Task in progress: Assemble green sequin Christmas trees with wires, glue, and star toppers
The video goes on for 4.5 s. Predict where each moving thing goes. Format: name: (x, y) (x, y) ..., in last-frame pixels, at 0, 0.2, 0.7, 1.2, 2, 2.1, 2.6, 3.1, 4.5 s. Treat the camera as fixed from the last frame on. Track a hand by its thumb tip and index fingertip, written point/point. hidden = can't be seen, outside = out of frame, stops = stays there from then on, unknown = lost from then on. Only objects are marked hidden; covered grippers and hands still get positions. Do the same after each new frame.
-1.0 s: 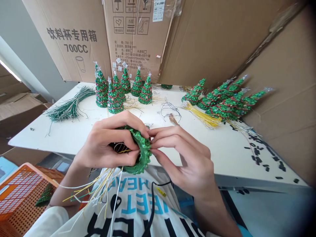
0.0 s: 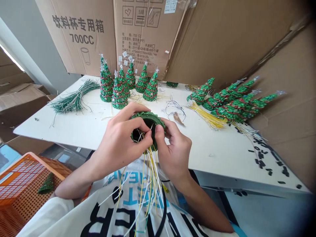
green Christmas tree with dangling yellow and white wires: (148, 130) (147, 131) (147, 129) (147, 129) (145, 134) stops
left hand: (148, 130)/(151, 135) (147, 130)/(150, 135) (147, 130)/(150, 135) (151, 131)/(152, 135) (143, 131)/(143, 136) (143, 131)/(144, 136) (143, 127)/(144, 135) stops
right hand: (157, 126)/(154, 120) (157, 126)/(153, 121) (157, 125)/(153, 119) (158, 124)/(150, 121) (155, 123)/(149, 124) (157, 123)/(151, 130) (159, 123)/(157, 137) (159, 123)/(155, 134) (157, 121)/(154, 131)

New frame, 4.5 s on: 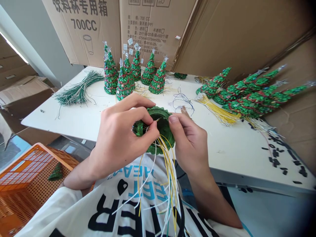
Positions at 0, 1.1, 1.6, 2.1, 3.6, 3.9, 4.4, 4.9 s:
green Christmas tree with dangling yellow and white wires: (154, 130) (176, 119) (186, 127) (181, 128) (157, 143) stops
left hand: (153, 119)/(155, 128) (181, 142)/(180, 152) (195, 168)/(182, 169) (177, 148)/(168, 151) (167, 150)/(155, 153) (164, 148)/(155, 155) (159, 143)/(154, 151) (158, 140)/(154, 149)
right hand: (169, 114)/(164, 125) (194, 154)/(193, 122) (215, 180)/(198, 136) (211, 141)/(191, 134) (176, 146)/(172, 150) (177, 148)/(172, 152) (175, 142)/(172, 147) (174, 140)/(172, 145)

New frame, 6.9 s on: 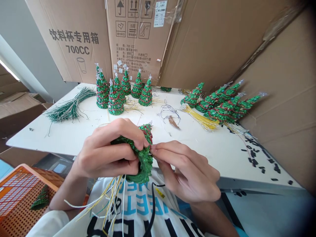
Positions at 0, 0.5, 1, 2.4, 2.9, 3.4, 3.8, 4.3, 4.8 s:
green Christmas tree with dangling yellow and white wires: (138, 154) (138, 141) (147, 145) (159, 141) (160, 146) (160, 146) (159, 145) stops
left hand: (146, 156)/(135, 165) (141, 129)/(138, 138) (152, 140)/(154, 142) (164, 147)/(162, 142) (161, 141)/(160, 145) (158, 142)/(158, 146) stops
right hand: (156, 151)/(148, 155) (157, 143)/(150, 127) (162, 140)/(155, 130) (178, 129)/(168, 129) (169, 132)/(167, 132) (165, 127)/(163, 132) (165, 127)/(162, 132) (163, 128)/(160, 133) (162, 127)/(157, 132)

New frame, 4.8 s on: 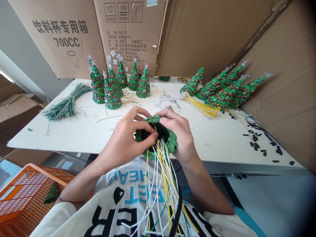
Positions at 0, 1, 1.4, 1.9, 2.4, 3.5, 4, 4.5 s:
left hand: (155, 133)/(156, 137) (148, 128)/(147, 135) (148, 127)/(149, 133) (147, 129)/(149, 136) (148, 130)/(148, 137) (152, 130)/(151, 137) (149, 129)/(145, 138) (147, 130)/(143, 140)
right hand: (160, 117)/(155, 122) (156, 119)/(156, 125) (154, 120)/(154, 124) (154, 120)/(153, 127) (154, 120)/(153, 128) (156, 120)/(153, 124) (154, 121)/(158, 130) (152, 123)/(157, 132)

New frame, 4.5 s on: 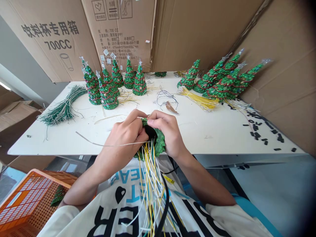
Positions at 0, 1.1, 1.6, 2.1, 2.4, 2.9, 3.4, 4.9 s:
green Christmas tree with dangling yellow and white wires: (150, 138) (149, 135) (150, 134) (149, 135) (149, 135) (150, 134) (149, 133) (161, 130)
left hand: (143, 128)/(140, 138) (148, 129)/(145, 138) (149, 128)/(147, 137) (145, 130)/(141, 139) (147, 129)/(143, 138) (150, 129)/(148, 136) (146, 125)/(147, 132) (160, 135)/(158, 142)
right hand: (147, 120)/(153, 129) (149, 118)/(150, 123) (153, 115)/(153, 125) (150, 117)/(149, 123) (152, 116)/(150, 123) (153, 116)/(151, 124) (153, 116)/(152, 122) (149, 129)/(164, 128)

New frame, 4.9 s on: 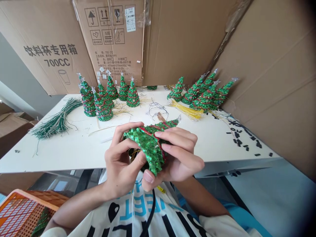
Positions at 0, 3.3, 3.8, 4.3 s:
green Christmas tree with dangling yellow and white wires: (150, 142) (150, 149) stops
left hand: (147, 147)/(146, 153) (144, 160)/(144, 170) stops

